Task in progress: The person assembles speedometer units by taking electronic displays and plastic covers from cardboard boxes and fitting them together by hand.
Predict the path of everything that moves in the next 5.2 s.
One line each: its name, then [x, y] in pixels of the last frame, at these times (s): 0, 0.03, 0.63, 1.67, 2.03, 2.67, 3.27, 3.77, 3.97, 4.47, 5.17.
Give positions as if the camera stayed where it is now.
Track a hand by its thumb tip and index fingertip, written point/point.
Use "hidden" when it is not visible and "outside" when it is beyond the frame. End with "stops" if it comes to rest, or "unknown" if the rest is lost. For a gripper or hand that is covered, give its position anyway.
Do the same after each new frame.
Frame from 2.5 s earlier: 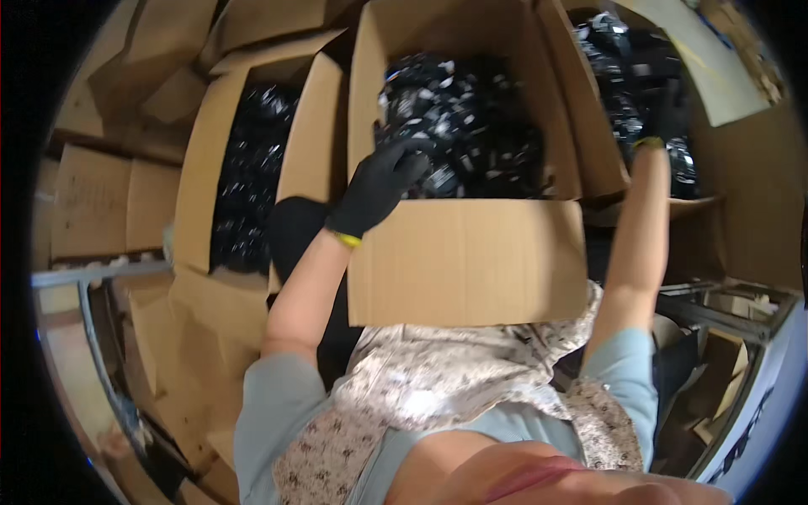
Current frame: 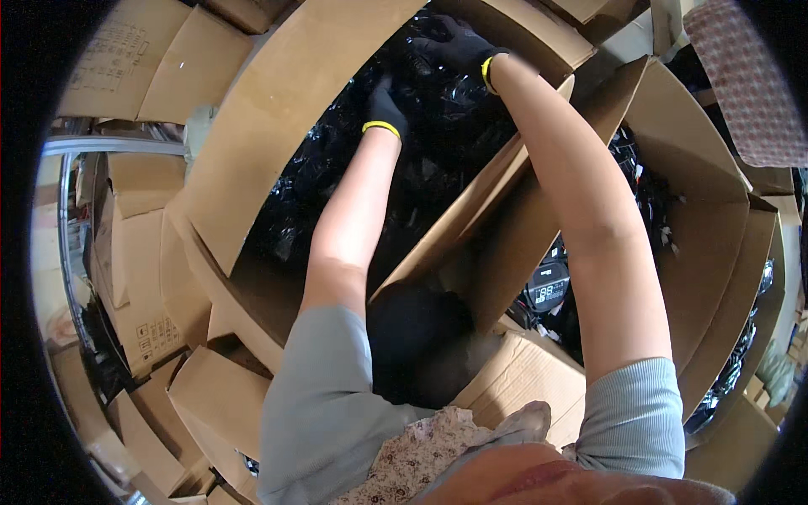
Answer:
stack of film-wrapped tinted covers: [423, 66] [423, 64] [428, 50] [555, 459] [547, 458] [548, 473] [544, 463] stops
tinted plastic cover: hidden hidden hidden hidden hidden [640, 492] [676, 431] [685, 404] [683, 390] [649, 390] [654, 409]
black speedometer display: hidden hidden hidden hidden hidden hidden hidden [607, 294] [643, 299] [630, 355] [653, 412]
left hand: [389, 71]/[406, 63] [392, 71]/[409, 64] [379, 75]/[397, 58] [529, 466]/[546, 439] [533, 491]/[581, 470] [538, 501]/[572, 494] [592, 302]/[600, 292] [590, 289]/[600, 288] [629, 297]/[652, 274] [631, 351]/[631, 335] [630, 421]/[655, 394]
right hand: [416, 42]/[433, 19] [415, 43]/[434, 19] [472, 79]/[493, 27] [534, 495]/[583, 489] [536, 484]/[570, 477] [640, 504]/[667, 477] [651, 440]/[701, 409] [669, 412]/[707, 393] [653, 398]/[700, 381] [609, 391]/[673, 396] [606, 411]/[673, 416]

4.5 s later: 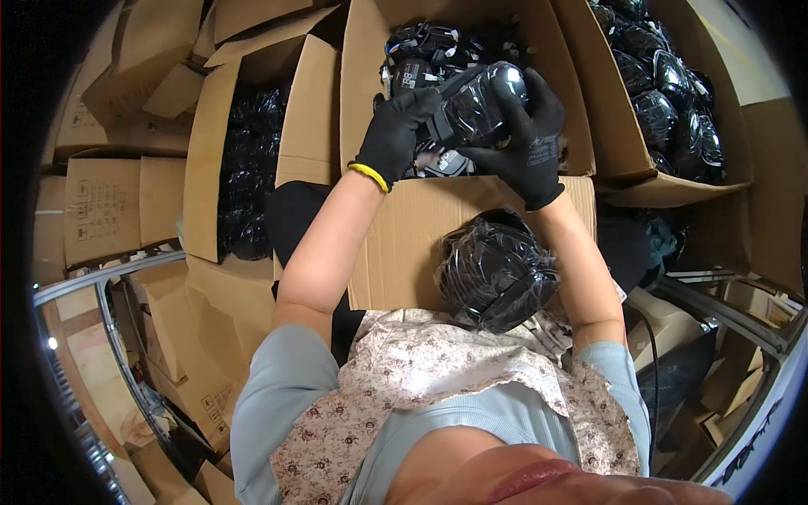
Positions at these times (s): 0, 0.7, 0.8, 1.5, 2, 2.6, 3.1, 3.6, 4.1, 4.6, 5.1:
tinted plastic cover: [486, 105] [488, 104] [490, 102] [491, 106] [487, 97] [485, 98] [496, 98] [494, 97] [484, 127] [472, 103] [484, 93]
black speedometer display: [457, 109] [479, 102] [480, 100] [491, 109] [484, 96] [483, 98] [493, 96] [492, 94] [483, 123] [472, 105] [484, 96]
left hand: [435, 100]/[443, 98] [447, 123]/[452, 89] [451, 124]/[453, 90] [481, 123]/[464, 94] [468, 111]/[457, 87] [459, 133]/[447, 97] [453, 126]/[443, 93] [464, 123]/[451, 93] [460, 134]/[444, 105] [474, 122]/[454, 83] [480, 108]/[468, 49]
right hand: [470, 146]/[499, 79] [464, 155]/[499, 82] [465, 153]/[501, 82] [534, 98]/[527, 85] [469, 146]/[518, 70] [469, 146]/[516, 62] [474, 143]/[536, 64] [467, 150]/[523, 67] [529, 109]/[520, 96] [524, 108]/[549, 75] [511, 113]/[518, 82]

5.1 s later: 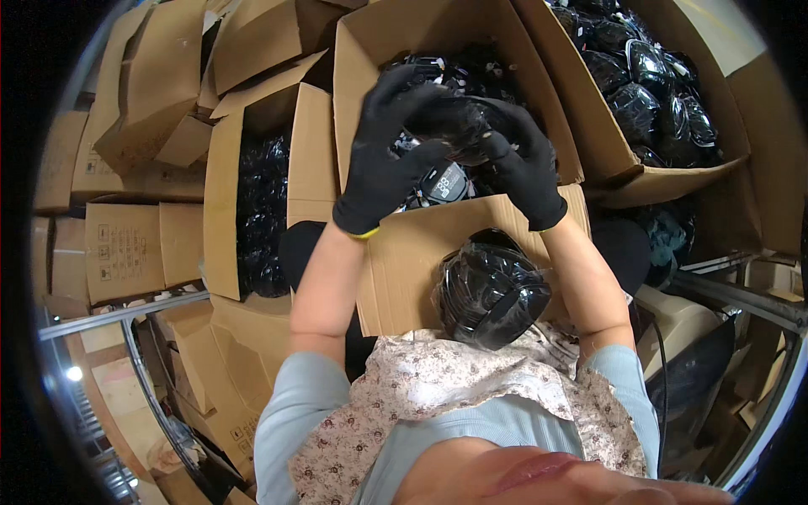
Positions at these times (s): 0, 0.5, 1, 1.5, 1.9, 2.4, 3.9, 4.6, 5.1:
tinted plastic cover: [451, 125] [458, 132] [461, 130] [469, 133] [476, 136] [667, 108] hidden hidden hidden
black speedometer display: [451, 128] [458, 129] [463, 115] [467, 114] [479, 117] [667, 111] hidden hidden hidden
tinted plastic cover: hidden hidden hidden hidden hidden hidden [573, 245] [573, 114] [575, 129]
left hand: [446, 140]/[427, 87] [450, 136]/[448, 110] [457, 158]/[456, 127] [461, 167]/[461, 161] [460, 155]/[443, 121] [433, 214]/[443, 194] [481, 270]/[501, 209] [499, 102]/[505, 90] [479, 125]/[484, 115]
right hand: [480, 139]/[484, 107] [472, 143]/[479, 105] [479, 153]/[490, 110] [498, 140]/[515, 93] [500, 141]/[512, 99] [632, 113]/[632, 72] [613, 213]/[597, 195] [551, 136]/[577, 84] [579, 128]/[581, 105]

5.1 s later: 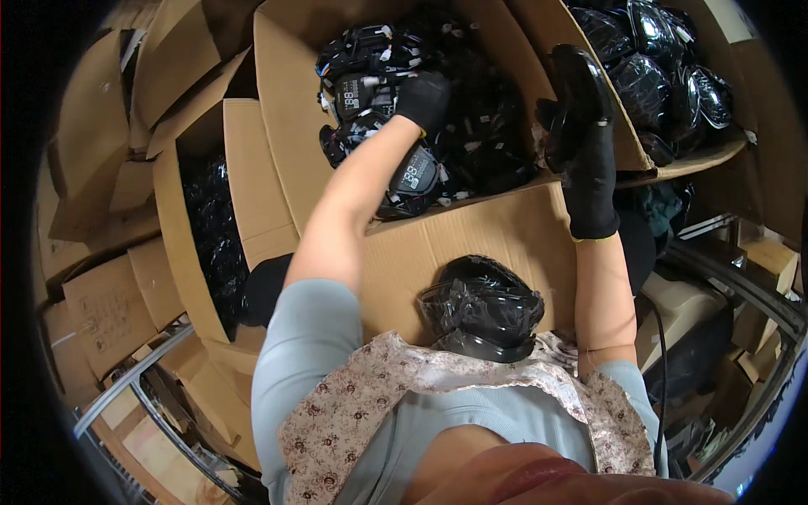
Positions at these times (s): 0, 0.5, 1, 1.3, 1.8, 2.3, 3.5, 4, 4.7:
tinted plastic cover: [572, 104] [481, 121] [488, 141] [484, 142] [475, 163] [464, 168] [470, 112] [461, 124] [453, 184]
black speedometer display: hidden [460, 105] [477, 144] [479, 138] [475, 166] [464, 173] [470, 115] [461, 131] [452, 166]
left hand: [443, 91]/[446, 79] [415, 125]/[420, 99] [431, 183]/[434, 131] [446, 175]/[430, 129] [436, 196]/[424, 156] [438, 190]/[424, 156] [408, 146]/[399, 111] [445, 139]/[407, 107] [437, 205]/[392, 183]
right hand: [580, 106]/[576, 71] [460, 181]/[508, 91] [459, 204]/[518, 111] [454, 199]/[504, 117] [525, 143]/[511, 115] [499, 159]/[495, 144] [510, 122]/[514, 88] [490, 145]/[494, 119] [467, 207]/[505, 137]

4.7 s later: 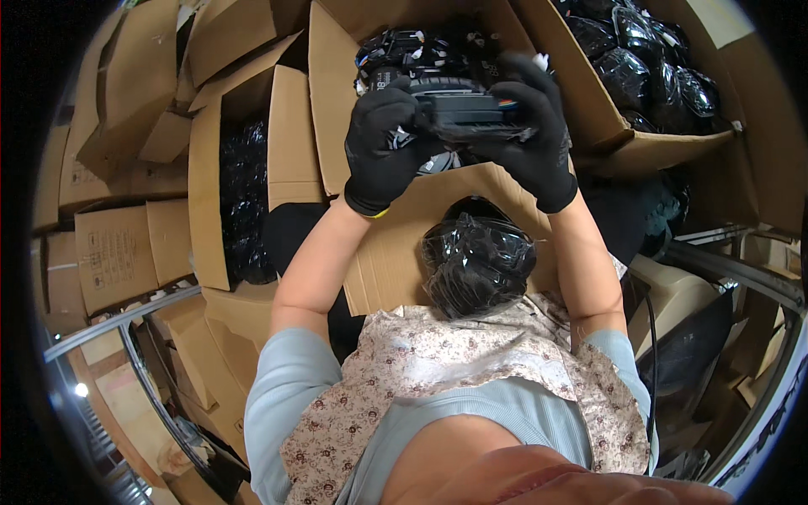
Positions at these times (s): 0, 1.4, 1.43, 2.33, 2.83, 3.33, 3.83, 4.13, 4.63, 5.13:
tinted plastic cover: [461, 121] [644, 66] [647, 52] hidden hidden hidden hidden hidden hidden hidden
black speedometer display: [461, 107] [643, 68] [647, 55] hidden hidden hidden hidden hidden hidden hidden
black speedometer display: hidden hidden hidden [420, 99] [407, 87] [463, 90] [468, 99] [404, 120] [449, 140] [461, 159]
left hand: [447, 144]/[415, 107] [451, 87]/[438, 54] [442, 82]/[433, 53] [399, 118]/[401, 97] [373, 76]/[375, 77] [424, 112]/[427, 92] [431, 108]/[419, 72] [393, 141]/[390, 120] [432, 165]/[419, 145] [440, 181]/[433, 168]
right hand: [471, 147]/[500, 86] [600, 66]/[618, 50] [630, 61]/[646, 50] [534, 146]/[528, 131] [479, 152]/[482, 101] [509, 83]/[496, 79] [530, 100]/[514, 99] [484, 262]/[508, 179] [456, 307]/[456, 282] [473, 341]/[497, 292]

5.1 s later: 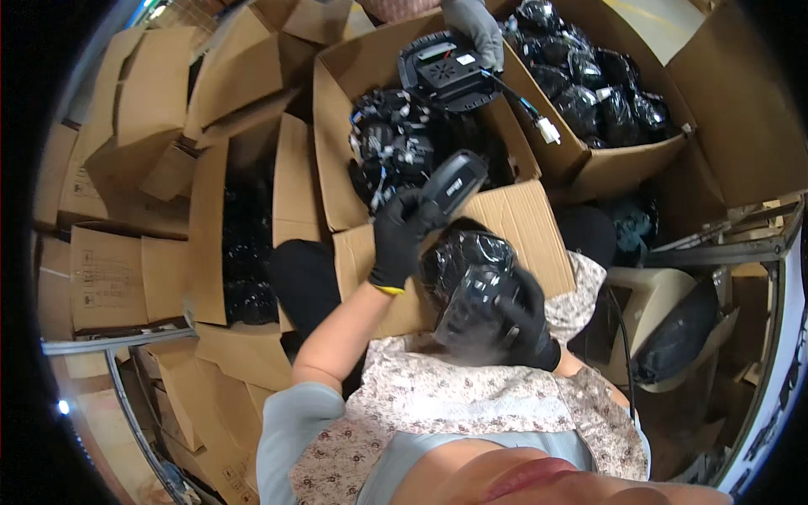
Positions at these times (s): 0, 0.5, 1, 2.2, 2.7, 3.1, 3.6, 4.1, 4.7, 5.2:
black speedometer display: [451, 188] [469, 200] [454, 204] hidden hidden hidden hidden [512, 131] [482, 134] [423, 156]
tinted plastic cover: [478, 309] [473, 296] [490, 238] [482, 194] [486, 202] [519, 166] [543, 154] [621, 128] [679, 128] [664, 141]
assembled speedometer with wire connector: [448, 71] [448, 71] [448, 71] [492, 118] [502, 124] [544, 100] [564, 97] [614, 105] [631, 107] [631, 107]
left hand: [435, 207]/[427, 198] [455, 234]/[445, 223] [440, 227]/[436, 214] [454, 150]/[451, 161] [470, 144]/[471, 137] [508, 119]/[508, 115] [534, 107]/[526, 114] [507, 119]/[506, 120] [470, 138]/[460, 105] [391, 152]/[393, 144]
right hand: [475, 354]/[493, 297] [487, 338]/[477, 285] [499, 298]/[508, 203] [483, 241]/[500, 158] [488, 246]/[507, 165] [509, 216]/[547, 141] [541, 192]/[566, 135] [655, 145]/[629, 114] [702, 153]/[685, 118] [689, 159]/[674, 128]

